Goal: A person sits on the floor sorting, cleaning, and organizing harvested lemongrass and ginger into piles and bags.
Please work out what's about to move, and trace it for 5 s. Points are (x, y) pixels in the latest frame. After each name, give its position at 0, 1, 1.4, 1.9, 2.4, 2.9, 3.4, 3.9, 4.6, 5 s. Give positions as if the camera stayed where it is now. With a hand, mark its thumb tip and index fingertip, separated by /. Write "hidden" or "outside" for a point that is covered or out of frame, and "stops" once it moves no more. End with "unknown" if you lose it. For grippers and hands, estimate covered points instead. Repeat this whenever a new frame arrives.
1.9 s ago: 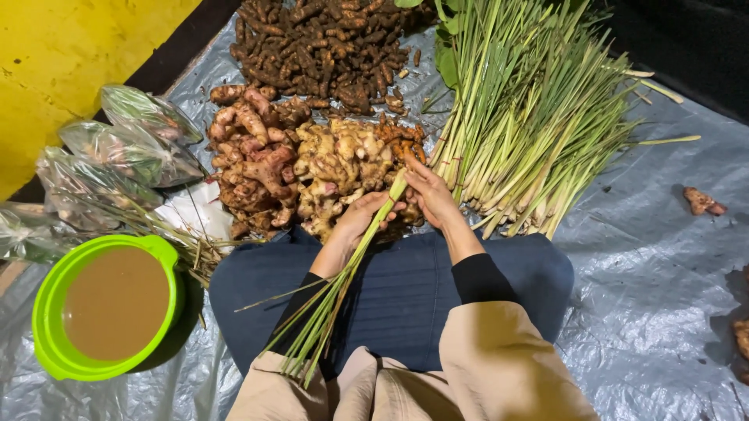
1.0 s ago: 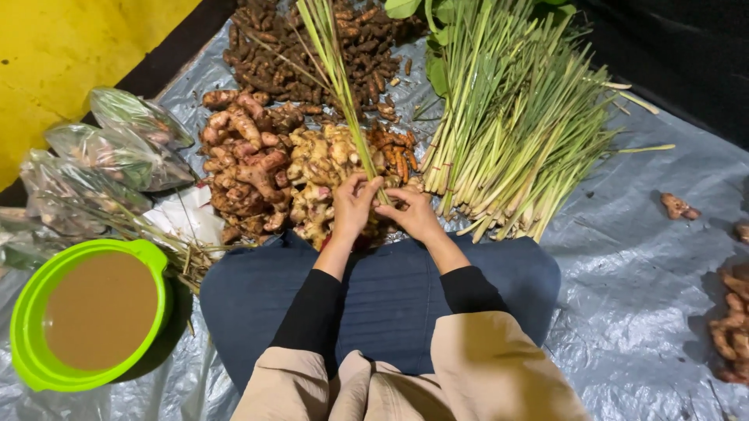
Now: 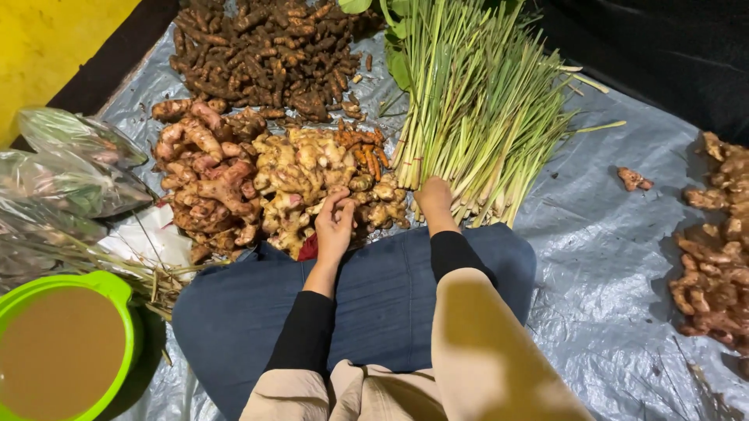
red patterned cloth pouch: (308, 248) (308, 248) (308, 248) (308, 248) (308, 248) (326, 250) (291, 207) stops
left hand: (351, 204)/(349, 193) (346, 206)/(344, 196) (342, 206)/(341, 200) (318, 217)/(318, 217) (308, 225)/(308, 222) (315, 235)/(314, 232) (289, 199)/(276, 198) (285, 207)/(273, 210) (287, 207)/(274, 210) (287, 203)/(270, 197)
right hand: (419, 191)/(428, 191) (422, 155)/(439, 146) (425, 148)/(432, 152) (356, 229)/(357, 228) (361, 242)/(361, 236) (359, 248)/(361, 244) (360, 242)/(359, 238) (363, 243)/(365, 244) (352, 250)/(362, 250) (343, 210)/(341, 203)

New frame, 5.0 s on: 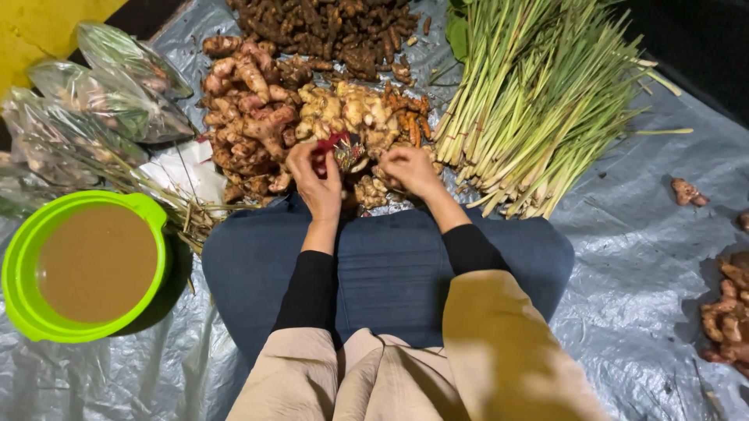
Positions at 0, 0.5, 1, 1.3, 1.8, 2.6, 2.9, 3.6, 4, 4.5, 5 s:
red patterned cloth pouch: (339, 153) (337, 156) (337, 156) (337, 156) (337, 156) (331, 167) (345, 195) stops
left hand: (331, 151)/(315, 141) (365, 169)/(363, 157) (383, 199)/(386, 201) (396, 210)/(395, 218) (396, 209)/(395, 209) (394, 211)/(394, 215) (397, 211)/(397, 214) (397, 210)/(399, 214) (394, 177)/(400, 169) (375, 162)/(385, 176) (378, 169)/(375, 148)
right hand: (383, 168)/(381, 161) (375, 162)/(373, 156) (401, 158)/(399, 145) (408, 153)/(406, 143) (412, 152)/(408, 143) (340, 159)/(340, 159) (362, 196)/(362, 195) (410, 170)/(410, 164) (407, 167)/(403, 163) (417, 161)/(416, 155) (415, 182)/(412, 176)

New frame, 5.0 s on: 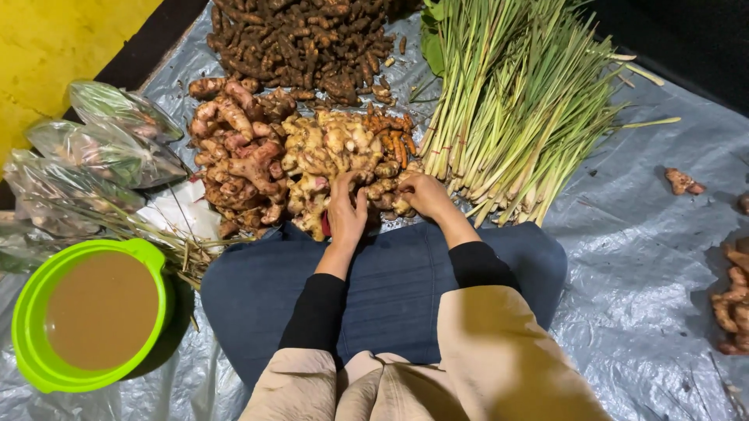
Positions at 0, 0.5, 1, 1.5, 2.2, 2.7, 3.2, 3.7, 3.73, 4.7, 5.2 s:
lemongrass bundle: hidden hidden hidden hidden (501, 125) (419, 113) (392, 110) (379, 106) (379, 107) (382, 110) (372, 108)
left hand: (361, 188)/(355, 169) (365, 192)/(361, 174) (370, 193)/(368, 177) (370, 191)/(369, 176) (431, 197)/(429, 188) (401, 190)/(408, 179) (384, 186)/(393, 173) (381, 189)/(387, 172) (382, 189)/(388, 173) (386, 195)/(382, 178) (381, 194)/(377, 176)
right hand: (402, 197)/(399, 191) (409, 191)/(400, 187) (487, 165)/(484, 167) (532, 166)/(542, 169) (488, 148)/(492, 142) (499, 166)/(496, 184) (495, 175)/(500, 190) (485, 161)/(490, 159) (482, 161)/(487, 158) (395, 198)/(389, 196) (486, 159)/(492, 162)

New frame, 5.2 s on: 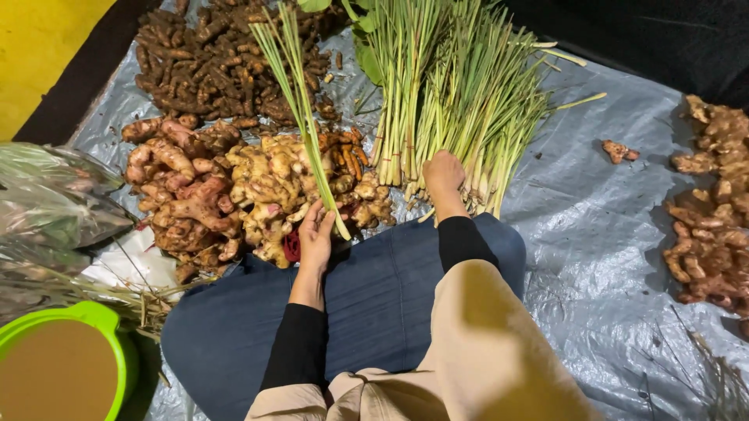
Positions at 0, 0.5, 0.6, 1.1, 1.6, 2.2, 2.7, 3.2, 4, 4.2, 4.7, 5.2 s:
lemongrass bundle: (309, 131) (307, 130) (307, 129) (309, 129) (308, 133) (267, 141) (255, 147) (229, 182) (217, 203) (214, 215) (253, 272) (310, 286)
left hand: (332, 213)/(326, 196) (333, 214)/(327, 196) (332, 213)/(327, 195) (334, 214)/(328, 196) (333, 213)/(326, 196) (322, 211)/(310, 195) (323, 213)/(300, 193) (321, 213)/(311, 201) (325, 210)/(328, 204) (333, 215)/(332, 203) (339, 237)/(327, 219) (329, 218)/(331, 222)
right hand: (430, 163)/(437, 165) (430, 164)/(437, 166) (428, 163)/(439, 166) (433, 159)/(445, 154) (397, 160)/(402, 159) (334, 225)/(333, 220) (334, 221)/(338, 213) (336, 215)/(333, 206) (342, 205)/(337, 198) (346, 201)/(342, 195) (350, 203)/(347, 198) (352, 206)/(350, 201)

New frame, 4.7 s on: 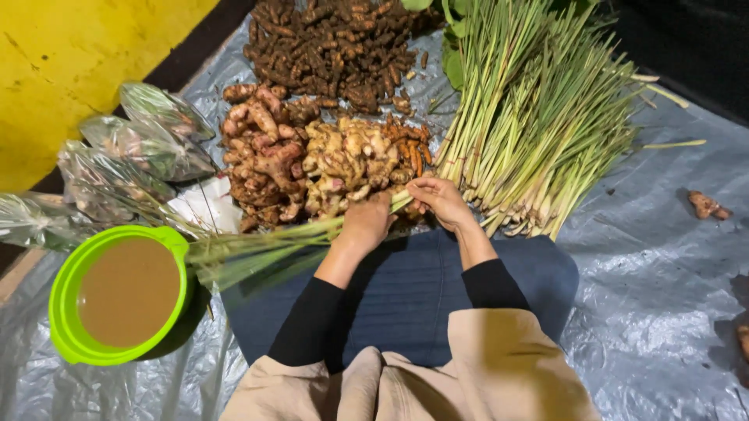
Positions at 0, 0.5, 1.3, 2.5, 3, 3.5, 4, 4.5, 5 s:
lemongrass bundle: (307, 234) (355, 260) (361, 261) (358, 249) (352, 244) (332, 240) (350, 239) (355, 242) (316, 237)
left hand: (392, 220)/(384, 201) (386, 199)/(387, 204) (389, 196)/(392, 202) (401, 182)/(397, 196) (397, 190)/(396, 199) (400, 198)/(399, 209) (387, 175)/(388, 177) (384, 164)/(383, 172) (402, 198)/(395, 190)
right hand: (409, 189)/(407, 183) (410, 194)/(409, 189) (416, 175)/(416, 173) (422, 175)/(426, 168) (427, 164)/(430, 161) (401, 186)/(405, 166) (401, 189)/(396, 193) (432, 166)/(415, 151) (416, 170)/(410, 158)

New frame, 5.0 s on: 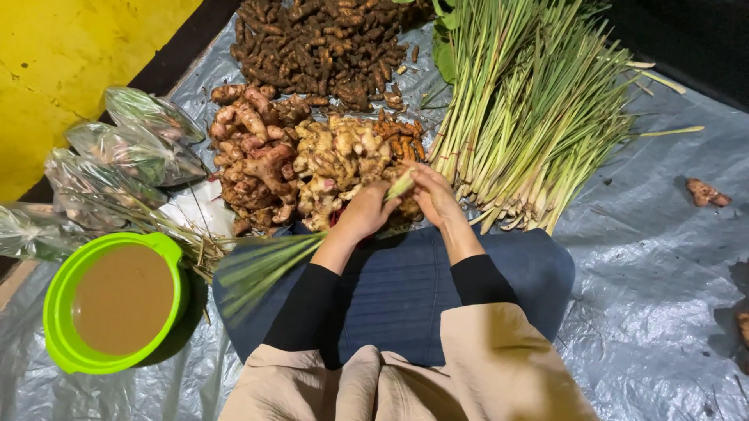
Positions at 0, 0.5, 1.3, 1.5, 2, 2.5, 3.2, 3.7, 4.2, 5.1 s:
lemongrass bundle: (314, 242) (288, 199) (345, 103) (358, 106) (331, 98) (446, 77) (480, 92) stops
left hand: (399, 201)/(392, 193) (391, 211)/(379, 199) (406, 187)/(399, 173) (398, 178)/(391, 166) (392, 161)/(380, 152) (398, 169)/(386, 148) (379, 186)/(377, 173) (377, 189)/(375, 176) (379, 190)/(377, 178) (438, 192)/(438, 185)
right hand: (413, 172)/(406, 160) (398, 194)/(394, 190) (415, 180)/(411, 178) (410, 183)/(405, 183) (395, 197)/(400, 172) (421, 170)/(431, 157) (457, 164)/(475, 161) (457, 155)/(474, 150) (527, 153)/(533, 154) (493, 166)/(503, 155)

